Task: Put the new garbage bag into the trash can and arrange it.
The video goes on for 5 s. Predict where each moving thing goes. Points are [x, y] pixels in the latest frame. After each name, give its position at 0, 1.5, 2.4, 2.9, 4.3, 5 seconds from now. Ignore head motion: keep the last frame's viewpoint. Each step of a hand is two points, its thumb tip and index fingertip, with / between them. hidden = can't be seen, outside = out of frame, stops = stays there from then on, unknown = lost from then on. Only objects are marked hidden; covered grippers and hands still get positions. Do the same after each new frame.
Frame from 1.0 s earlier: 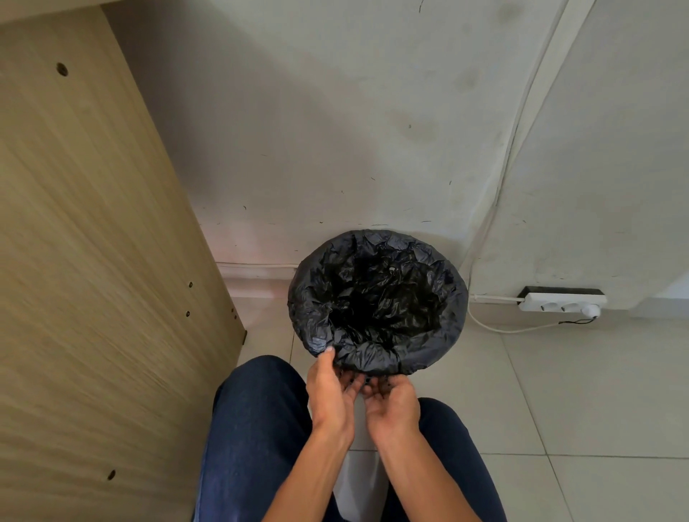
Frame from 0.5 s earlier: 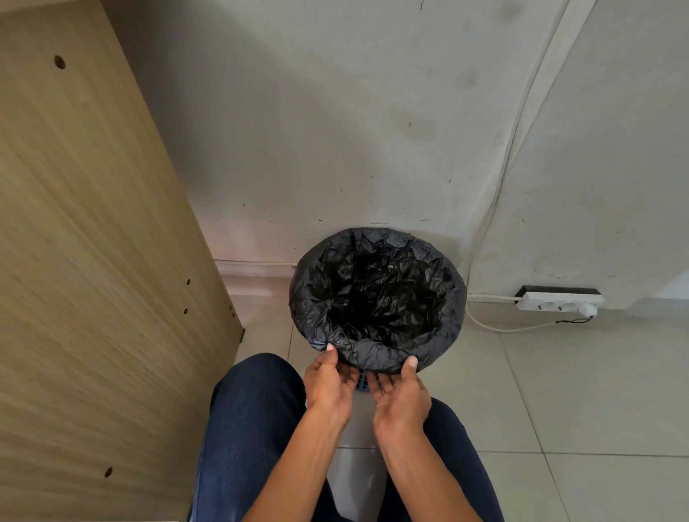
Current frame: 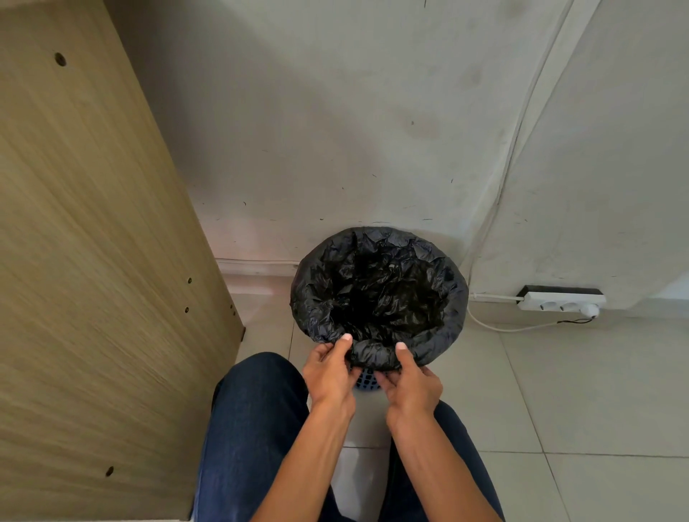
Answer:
left hand: [351, 339]/[343, 343] [309, 308]/[312, 300] [324, 324]/[321, 327] [348, 347]/[347, 348] [321, 313]/[320, 317] [347, 339]/[343, 342]
right hand: [397, 347]/[398, 355] [409, 347]/[411, 344] [427, 331]/[433, 339] [412, 342]/[433, 348] [425, 335]/[436, 330] [416, 352]/[406, 359]

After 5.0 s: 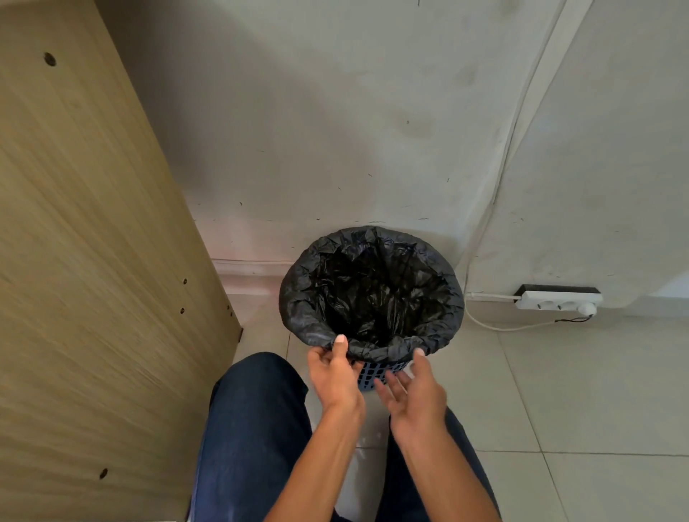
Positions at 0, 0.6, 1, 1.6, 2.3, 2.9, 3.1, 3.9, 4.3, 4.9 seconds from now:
left hand: [342, 339]/[339, 342] [305, 334]/[314, 331] [304, 326]/[302, 321] [308, 308]/[305, 308] [301, 305]/[302, 294] [297, 289]/[299, 285] [299, 290]/[298, 289] [301, 291]/[303, 291] [298, 307]/[298, 298] [317, 327]/[312, 320]
right hand: [412, 352]/[402, 359] [401, 347]/[409, 345] [400, 347]/[410, 344] [403, 346]/[413, 343] [392, 348]/[403, 343] [379, 348]/[392, 339] [378, 348]/[392, 337] [375, 349]/[390, 335] [374, 351]/[384, 339] [371, 348]/[382, 336]

